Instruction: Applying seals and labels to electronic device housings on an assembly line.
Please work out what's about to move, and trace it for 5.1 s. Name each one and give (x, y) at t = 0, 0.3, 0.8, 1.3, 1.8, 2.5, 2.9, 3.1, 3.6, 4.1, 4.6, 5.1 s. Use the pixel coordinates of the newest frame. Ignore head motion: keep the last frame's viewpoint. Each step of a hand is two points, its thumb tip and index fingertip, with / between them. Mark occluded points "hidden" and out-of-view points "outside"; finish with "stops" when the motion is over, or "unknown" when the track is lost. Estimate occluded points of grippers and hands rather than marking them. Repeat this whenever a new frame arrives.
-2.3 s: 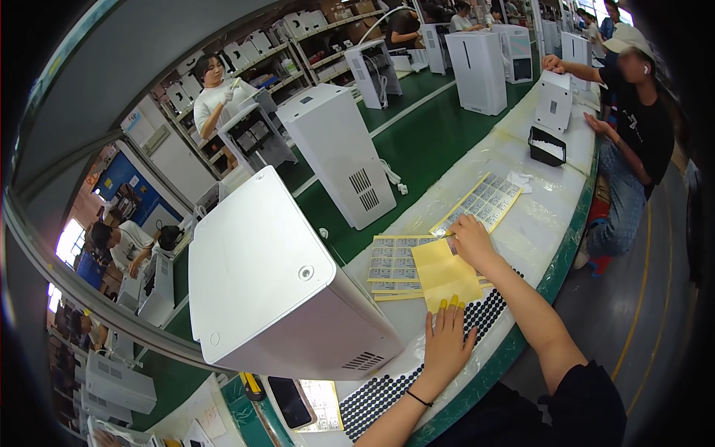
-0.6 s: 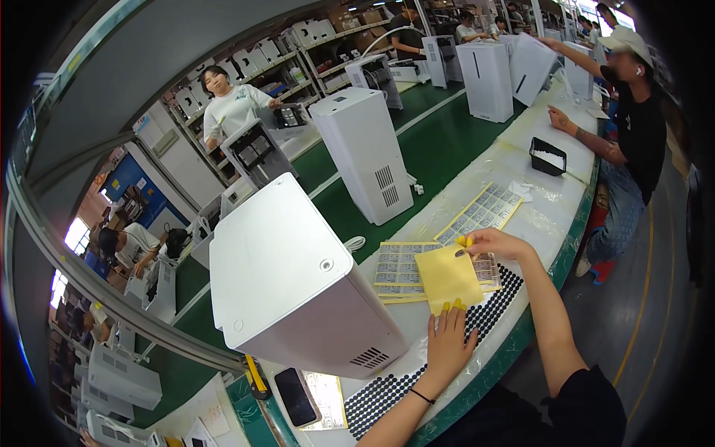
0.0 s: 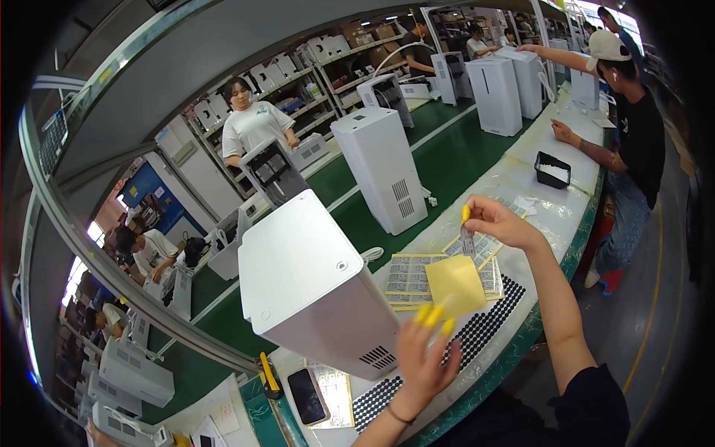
white appliance housing: (324, 291) (324, 291) (330, 297) (365, 347) (363, 350) (359, 350) (358, 351) (355, 352) (356, 353) (356, 353) (360, 350) (369, 352)
silver rating label: (467, 239) (426, 239) (331, 280) (358, 361) (362, 369) (360, 369) (361, 368) (361, 368) (365, 367) (368, 367) (376, 371) (384, 366)
left hand: (458, 341)/(450, 322) (245, 325)/(203, 299) (292, 367)/(239, 318) outside/(279, 422) outside/(276, 424) outside/(276, 422) outside/(274, 424) outside/(274, 424) unknown
right hand: (466, 228)/(465, 221) (420, 222)/(402, 189) (308, 274)/(283, 242) (324, 357)/(299, 327) (327, 372)/(304, 341) (323, 372)/(302, 345) (320, 373)/(301, 350) (320, 373)/(301, 351) (319, 373)/(313, 356) (315, 374)/(308, 359) (334, 380)/(308, 383) outside/(318, 404)

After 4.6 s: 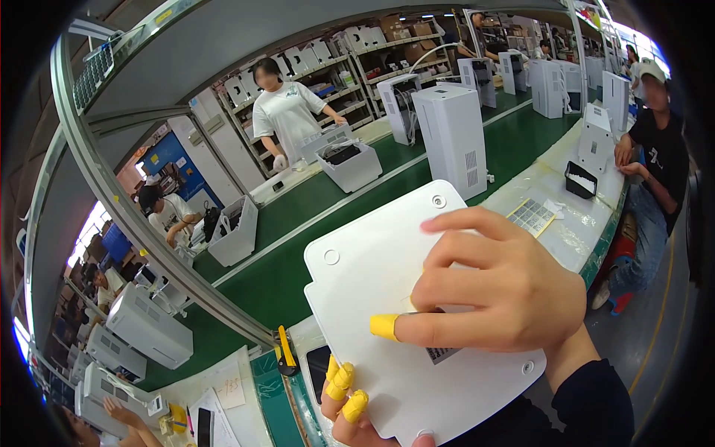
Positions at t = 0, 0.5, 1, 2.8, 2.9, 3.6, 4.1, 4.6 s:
white appliance housing: (420, 316) (429, 319) (378, 254) stops
silver rating label: (435, 339) (444, 334) (359, 220) (350, 204) stops
left hand: (442, 437)/(345, 388) (446, 440)/(360, 393) (330, 301)/(296, 255) (419, 376)/(414, 362) (421, 376)/(417, 362) (426, 373)/(428, 359) (423, 373)/(419, 364) (435, 373)/(433, 367)
right hand: (428, 329)/(411, 327) (474, 411)/(418, 352) (475, 308)/(476, 303) (443, 371)/(442, 365) (443, 371)/(442, 366) (445, 371)/(438, 366) (444, 370)/(437, 366) (465, 316)/(469, 306)

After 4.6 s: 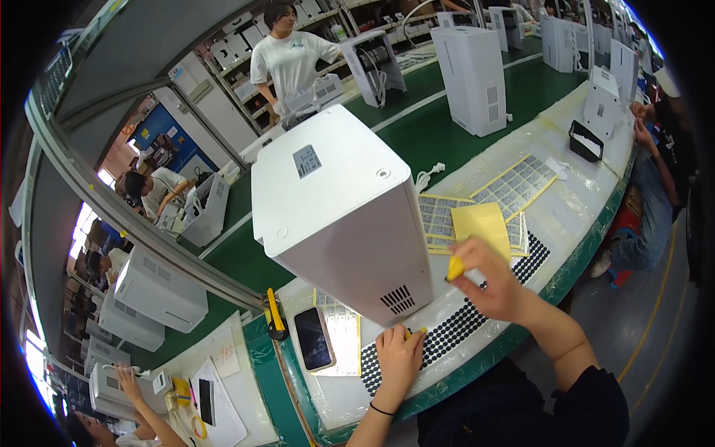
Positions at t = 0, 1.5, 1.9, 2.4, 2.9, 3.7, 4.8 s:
white appliance housing: (346, 219) (346, 219) (346, 219) (346, 219) (346, 219) (346, 219) (364, 238)
silver rating label: (306, 161) (306, 161) (306, 161) (306, 161) (306, 161) (306, 161) (353, 222)
black round foot pad: (448, 279) (393, 153) (389, 148) (385, 151) (390, 153) (393, 153) hidden
black round foot pad: hidden hidden hidden (277, 233) (283, 242) (280, 235) (345, 347)
left hand: (423, 339)/(421, 333) (410, 338)/(404, 337) (288, 311)/(282, 314) (266, 232)/(260, 234) (276, 244)/(272, 244) (273, 232)/(271, 230) (374, 361)/(329, 339)
right hand: (449, 285)/(453, 275) (391, 167)/(395, 144) (395, 158)/(400, 140) (388, 164)/(398, 148) (392, 163)/(402, 151) (396, 164)/(406, 150) (495, 287)/(511, 260)

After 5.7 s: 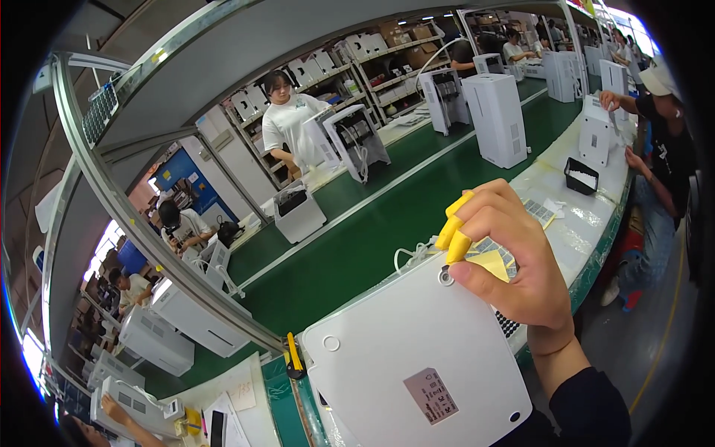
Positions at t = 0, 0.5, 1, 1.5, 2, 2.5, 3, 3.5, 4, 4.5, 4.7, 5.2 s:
white appliance housing: (416, 363) (419, 360) (421, 356) (416, 360) (420, 351) (416, 344) (410, 333) (385, 285) (359, 264) (359, 264) (351, 265) (328, 271)
silver rating label: (431, 396) (437, 396) (436, 393) (433, 395) (432, 384) (429, 375) (413, 344) (370, 269) (332, 225) (329, 223) (323, 242) (314, 277)
black round foot pad: (446, 268) (452, 273) (454, 273) hidden hidden hidden hidden hidden (341, 182) (340, 180) (334, 182) (320, 202)
black round foot pad: hidden hidden hidden hidden hidden hidden (411, 439) (364, 363) (321, 284) (315, 278) (315, 314) (264, 238)
black round foot pad: (515, 417) (520, 417) (520, 416) (519, 417) (516, 407) (519, 398) (510, 380) (463, 308) (404, 234) (393, 230) (394, 263) (376, 314)
black round foot pad: hidden hidden hidden hidden (337, 335) (328, 322) (318, 283) (306, 228) (290, 213) (292, 213) (281, 222) hidden
left hand: outside outside outside outside (330, 345)/(276, 331) (314, 339)/(304, 336) (303, 346)/(293, 321) (399, 411)/(394, 405) (433, 306)/(438, 304) (453, 312)/(459, 304) (446, 313)/(456, 308) (403, 287)/(409, 272)
right hand: (456, 275)/(466, 258) (462, 279)/(472, 267) (454, 311)/(467, 267) (434, 280)/(415, 238) (436, 262)/(418, 237) (427, 247)/(411, 219) (409, 217)/(394, 203) (367, 182)/(357, 177) (353, 171)/(356, 167) (356, 204)/(366, 186) (347, 227)/(349, 196) (362, 270)/(359, 214)

